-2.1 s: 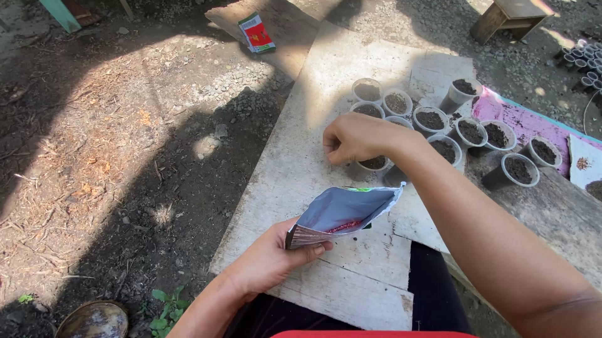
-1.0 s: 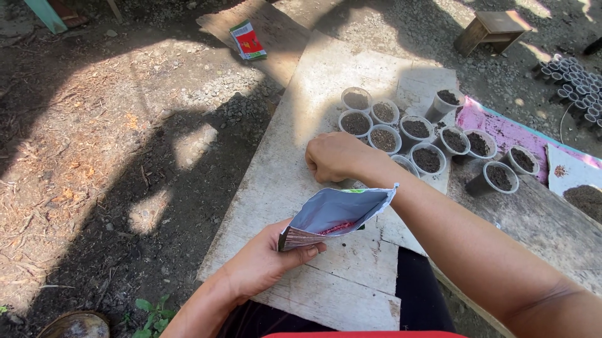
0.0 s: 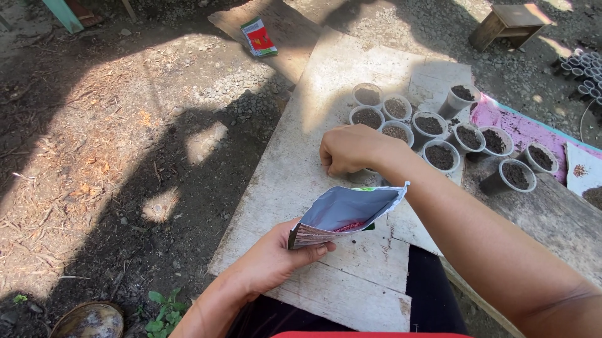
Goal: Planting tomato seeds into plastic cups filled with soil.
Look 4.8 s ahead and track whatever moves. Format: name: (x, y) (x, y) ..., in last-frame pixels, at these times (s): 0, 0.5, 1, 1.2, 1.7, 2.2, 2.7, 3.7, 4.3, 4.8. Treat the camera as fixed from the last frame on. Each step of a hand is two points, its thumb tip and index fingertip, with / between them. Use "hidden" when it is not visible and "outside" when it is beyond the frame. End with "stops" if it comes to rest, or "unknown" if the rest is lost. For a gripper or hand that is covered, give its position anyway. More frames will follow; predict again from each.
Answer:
green and white seed packet: (343, 216) (345, 215) (334, 210) (329, 210) (333, 207) (342, 210) (356, 236) (349, 225) (343, 213) (353, 225)
left hand: (325, 252)/(332, 240) (327, 251)/(333, 239) (321, 245)/(329, 238) (322, 244)/(329, 239) (320, 243)/(328, 234) (324, 246)/(330, 238) (332, 273)/(342, 258) (326, 261)/(334, 248) (326, 251)/(333, 241) (328, 262)/(338, 248)
right hand: (337, 174)/(333, 169) (334, 177)/(334, 174) (365, 147)/(359, 139) (369, 189)/(362, 176) (384, 177)/(388, 167) (366, 156)/(360, 150) (343, 173)/(335, 168) (336, 157)/(337, 147) (365, 152)/(362, 143) (326, 136)/(318, 131)

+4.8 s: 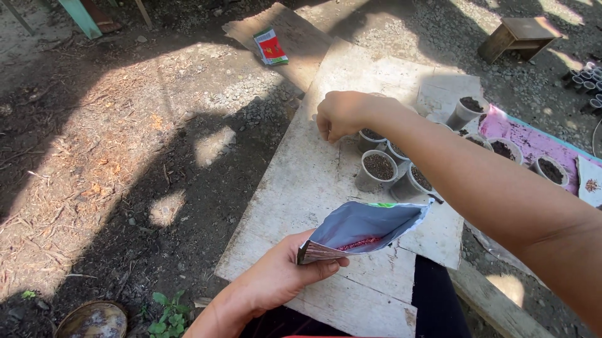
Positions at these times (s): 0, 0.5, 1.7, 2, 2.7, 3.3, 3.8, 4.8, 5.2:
green and white seed packet: (360, 231) (360, 228) (346, 234) (361, 226) (386, 240) (391, 249) (393, 228) (413, 243) (394, 263)
left hand: (336, 268)/(345, 254) (334, 267)/(344, 253) (336, 269)/(346, 257) (349, 264)/(357, 254) (349, 246)/(353, 239) (353, 238)/(358, 227) (354, 190)/(363, 185) (386, 227)/(390, 217) (345, 239)/(352, 232)
right hand: (334, 143)/(327, 138) (332, 147)/(327, 143) (375, 228)/(376, 219) (413, 216)/(397, 207) (428, 249)/(421, 232) (414, 242)/(399, 228) (418, 200)/(407, 191) (412, 227)/(413, 218) (439, 240)/(446, 235)

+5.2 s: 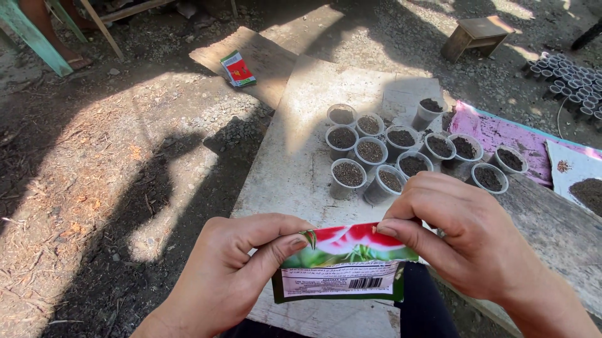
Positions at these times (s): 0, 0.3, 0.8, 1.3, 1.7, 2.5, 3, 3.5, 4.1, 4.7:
green and white seed packet: (343, 261) (339, 251) (330, 249) (348, 297) (343, 302) (320, 284) (327, 285) (319, 285) stops
clear plastic cup of soil: (462, 152) (462, 152) (462, 152) (462, 152) (462, 152) (458, 151) (472, 134) (334, 197) (322, 199) (324, 212)
left hand: (299, 244)/(307, 236) (300, 232)/(308, 220) (297, 228)/(303, 217) (334, 282)/(342, 261) (330, 277)/(334, 267) (320, 248)/(318, 233) (343, 266)/(344, 251) (364, 243)/(304, 167) (336, 212)/(316, 176) (337, 230)/(330, 193)
right hand: (386, 233)/(393, 228) (392, 239)/(428, 228) (371, 243)/(402, 224) (352, 276)/(356, 266) (350, 270)/(349, 264) (475, 143)/(484, 143) (493, 132)/(501, 131) (355, 187)/(355, 192) (345, 189)/(347, 195) (421, 124)/(429, 117)

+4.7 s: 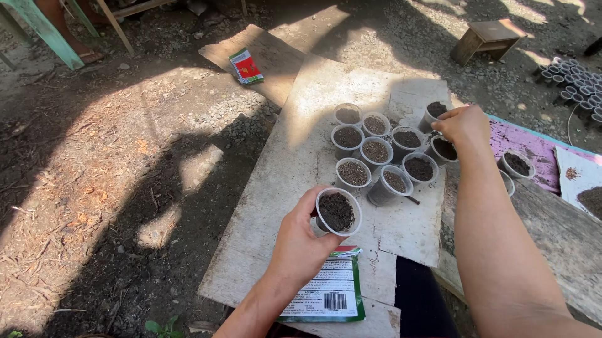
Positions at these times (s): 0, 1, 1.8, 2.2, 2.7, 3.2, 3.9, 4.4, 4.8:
clear plastic cup of soil: (335, 213) (341, 235) (348, 229) (349, 227) (353, 226) (356, 229) (371, 212) (379, 221) (376, 225)
clear plastic cup of soil: (433, 116) (370, 198) (365, 208) (369, 208) (375, 214) (383, 218) (374, 160) (377, 166) (370, 167)
left hand: (346, 232)/(340, 193) (355, 256)/(344, 210) (361, 250)/(354, 216) (364, 249)/(356, 216) (368, 249)/(359, 216) (370, 257)/(363, 216) (383, 245)/(378, 189) (388, 253)/(381, 201) (386, 250)/(374, 196)
right hand: (433, 127)/(441, 121) (382, 217)/(382, 202) (367, 225)/(378, 221) (365, 223)/(362, 201) (368, 228)/(366, 203) (369, 246)/(367, 198) (374, 178)/(360, 141) (369, 178)/(366, 137) (360, 184)/(355, 145)

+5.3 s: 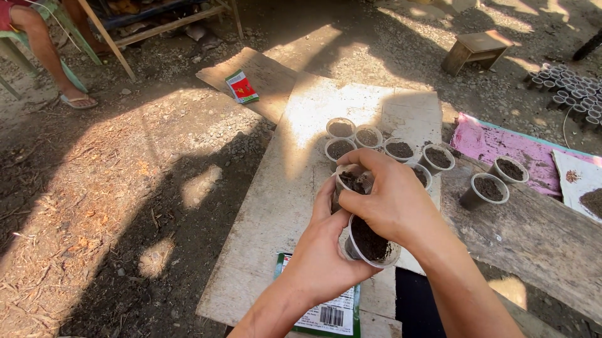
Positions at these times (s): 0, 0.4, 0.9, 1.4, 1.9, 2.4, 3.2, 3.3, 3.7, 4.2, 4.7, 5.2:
clear plastic cup of soil: (371, 240) (371, 243) (367, 233) (370, 237) (365, 227) (367, 223) (360, 215) (358, 215) (357, 213) (357, 212) (369, 221) (368, 220)
clear plastic cup of soil: (354, 184) (349, 185) (341, 180) (345, 184) (341, 179) (339, 177) (334, 170) (335, 170) (335, 166) (334, 163) (346, 166) (346, 163)
left hand: (384, 265)/(366, 196) (384, 265)/(368, 202) (380, 257)/(371, 209) (380, 256)/(373, 214) (375, 245)/(365, 209) (384, 245)/(370, 200) (380, 244)/(365, 191) (378, 244)/(363, 190) (375, 246)/(366, 193) (376, 243)/(363, 187) (388, 248)/(377, 195) (383, 252)/(374, 202)
right hand: (346, 197)/(345, 163) (341, 199)/(338, 165) (344, 185)/(343, 174) (349, 195)/(365, 191) (343, 190)/(358, 187) (344, 181)/(355, 175) (356, 176)/(354, 177) (359, 184)/(355, 183) (366, 183)/(359, 189) (367, 195)/(367, 192) (345, 178)/(336, 156) (345, 174)/(347, 165)

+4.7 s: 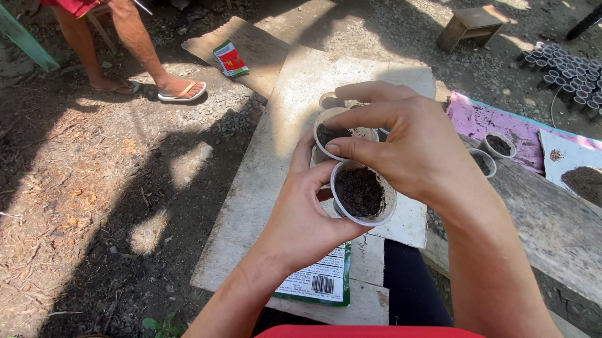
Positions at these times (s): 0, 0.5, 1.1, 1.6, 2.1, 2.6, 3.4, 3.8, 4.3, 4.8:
clear plastic cup of soil: (362, 192) (362, 192) (352, 178) (348, 175) (350, 174) (362, 189) (364, 189) (365, 185) (368, 193) (371, 197)
clear plastic cup of soil: (340, 136) (340, 133) (328, 124) (324, 122) (326, 119) (338, 129) (335, 128) (339, 125) (346, 129) (355, 131)
left hand: (381, 220)/(371, 167) (376, 223)/(368, 174) (369, 213)/(358, 158) (367, 211)/(357, 151) (367, 211)/(358, 151) (378, 223)/(371, 162) (388, 219)/(373, 160) (386, 219)/(375, 163) (390, 224)/(379, 165) (392, 229)/(385, 169)
right hand: (339, 148)/(330, 125) (339, 144)/(341, 136) (356, 154)/(347, 156) (362, 171)/(354, 166) (362, 161)/(356, 157) (355, 137)/(356, 120) (357, 151)/(358, 146) (354, 171)/(359, 162) (376, 126)/(361, 117) (396, 122)/(358, 111)

